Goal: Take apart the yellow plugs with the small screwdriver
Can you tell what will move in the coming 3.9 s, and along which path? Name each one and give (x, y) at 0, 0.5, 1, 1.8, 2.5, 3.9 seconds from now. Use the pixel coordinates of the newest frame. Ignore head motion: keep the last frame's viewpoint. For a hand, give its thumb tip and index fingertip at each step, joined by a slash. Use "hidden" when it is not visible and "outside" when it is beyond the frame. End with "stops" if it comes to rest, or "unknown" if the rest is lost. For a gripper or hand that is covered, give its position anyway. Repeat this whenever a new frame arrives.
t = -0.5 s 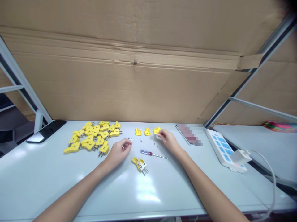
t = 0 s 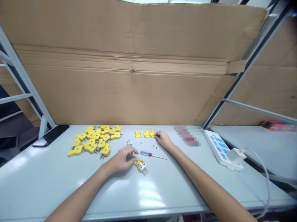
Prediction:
small screwdriver with blue and red handle: (151, 155) (151, 155) (147, 153) (150, 141) (148, 142) (146, 144)
yellow plug shell half: (138, 164) (138, 163) (139, 162) (141, 158) (141, 157) (144, 161)
white plug insert with metal prongs: (143, 167) (143, 167) (144, 166) (137, 160) (136, 159) (139, 162)
left hand: (133, 159)/(139, 156) (135, 169)/(142, 160) (136, 161)/(140, 157) (137, 165)/(140, 155) (139, 163)/(140, 157) (143, 167)/(143, 160)
right hand: (155, 136)/(154, 138) (152, 139)/(150, 141) (146, 156)/(145, 156) (152, 136)/(154, 137) (149, 137)/(151, 138) (148, 142)/(143, 131)

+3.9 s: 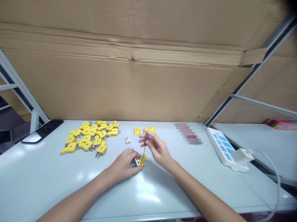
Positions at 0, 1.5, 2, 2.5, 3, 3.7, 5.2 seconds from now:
right hand: (147, 141)/(142, 130) (146, 140)/(145, 134) (145, 141)/(146, 134) (144, 141)/(146, 133) (146, 140)/(145, 133) (146, 141)/(144, 129) (143, 145)/(145, 137)

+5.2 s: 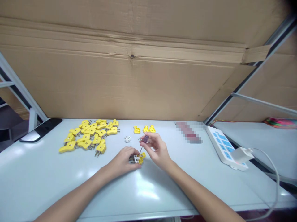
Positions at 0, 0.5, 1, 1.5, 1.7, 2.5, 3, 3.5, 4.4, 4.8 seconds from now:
right hand: (143, 144)/(144, 136) (142, 143)/(142, 139) (139, 144)/(137, 138) (142, 142)/(141, 136) (144, 141)/(140, 131) (144, 140)/(142, 133) (145, 141)/(144, 133) (146, 140)/(143, 133) stops

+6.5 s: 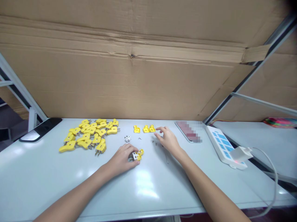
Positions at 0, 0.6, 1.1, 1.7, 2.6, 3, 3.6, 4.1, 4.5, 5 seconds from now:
small metal screw: hidden hidden hidden hidden (138, 148) (138, 145) (134, 145) (133, 145) (140, 140) (141, 141)
left hand: (138, 161)/(139, 154) (138, 162)/(139, 155) (138, 162)/(139, 155) (137, 162)/(137, 150) (136, 161)/(137, 151) (136, 150)/(135, 151) (133, 148)/(134, 150) (131, 147)/(132, 152) (130, 145)/(131, 151) (132, 147)/(132, 153)
right hand: (156, 134)/(155, 131) (141, 149)/(140, 151) (141, 141)/(140, 142) (140, 152)/(137, 155) (140, 148)/(137, 151) (138, 142)/(137, 142) (135, 145)/(134, 146) (135, 146)/(134, 149) (141, 140)/(138, 142) (144, 142)/(141, 143)

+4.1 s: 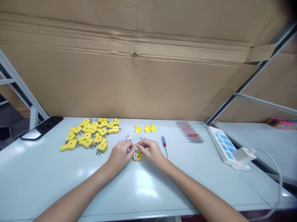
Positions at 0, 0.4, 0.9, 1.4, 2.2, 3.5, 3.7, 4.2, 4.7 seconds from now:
yellow plug shell half: (140, 155) (140, 155) (140, 155) (140, 155) (140, 155) (141, 151) (142, 146) (141, 147) (141, 144)
white plug insert with metal prongs: (135, 155) (135, 155) (135, 155) (135, 155) (135, 155) (136, 151) (135, 146) (134, 147) (136, 143)
small metal screw: (135, 145) (142, 140) stops
left hand: (133, 147)/(133, 151) (132, 144)/(132, 150) (133, 147)/(133, 152) (133, 146)/(134, 152) (134, 147)/(137, 146) (137, 156)/(140, 147) (136, 152)/(137, 142) (136, 150)/(137, 146) (134, 147)/(133, 139)
right hand: (137, 145)/(136, 149) (143, 140)/(140, 142) (145, 141)/(143, 143) (144, 140)/(141, 142) (154, 140)/(153, 143) (142, 147)/(140, 149) (139, 147)/(138, 151) (139, 148)/(137, 153) (140, 145)/(138, 148)

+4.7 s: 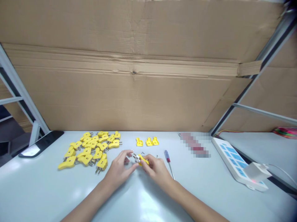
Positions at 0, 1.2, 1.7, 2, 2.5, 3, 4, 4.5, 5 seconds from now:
yellow plug shell half: (143, 160) (139, 164) (141, 156) (137, 163) (138, 164) (135, 172) (133, 171) (134, 171) (135, 173)
white plug insert with metal prongs: (137, 159) (134, 163) (139, 151) (138, 157) (141, 163) (138, 170) (138, 171) (139, 170) (141, 170)
left hand: (135, 164)/(134, 154) (135, 165)/(137, 164) (139, 162)/(134, 154) (141, 163)/(141, 157) (140, 160)/(141, 172) (135, 163)/(134, 172) (143, 176)/(139, 171) (140, 175)/(139, 170) (136, 173)/(137, 170)
right hand: (142, 161)/(140, 165) (139, 166)/(134, 170) (142, 152)/(141, 157) (135, 163)/(135, 169) (140, 166)/(142, 162) (136, 167)/(142, 176) (135, 164)/(144, 178) (135, 167)/(143, 178) (138, 173)/(141, 178)

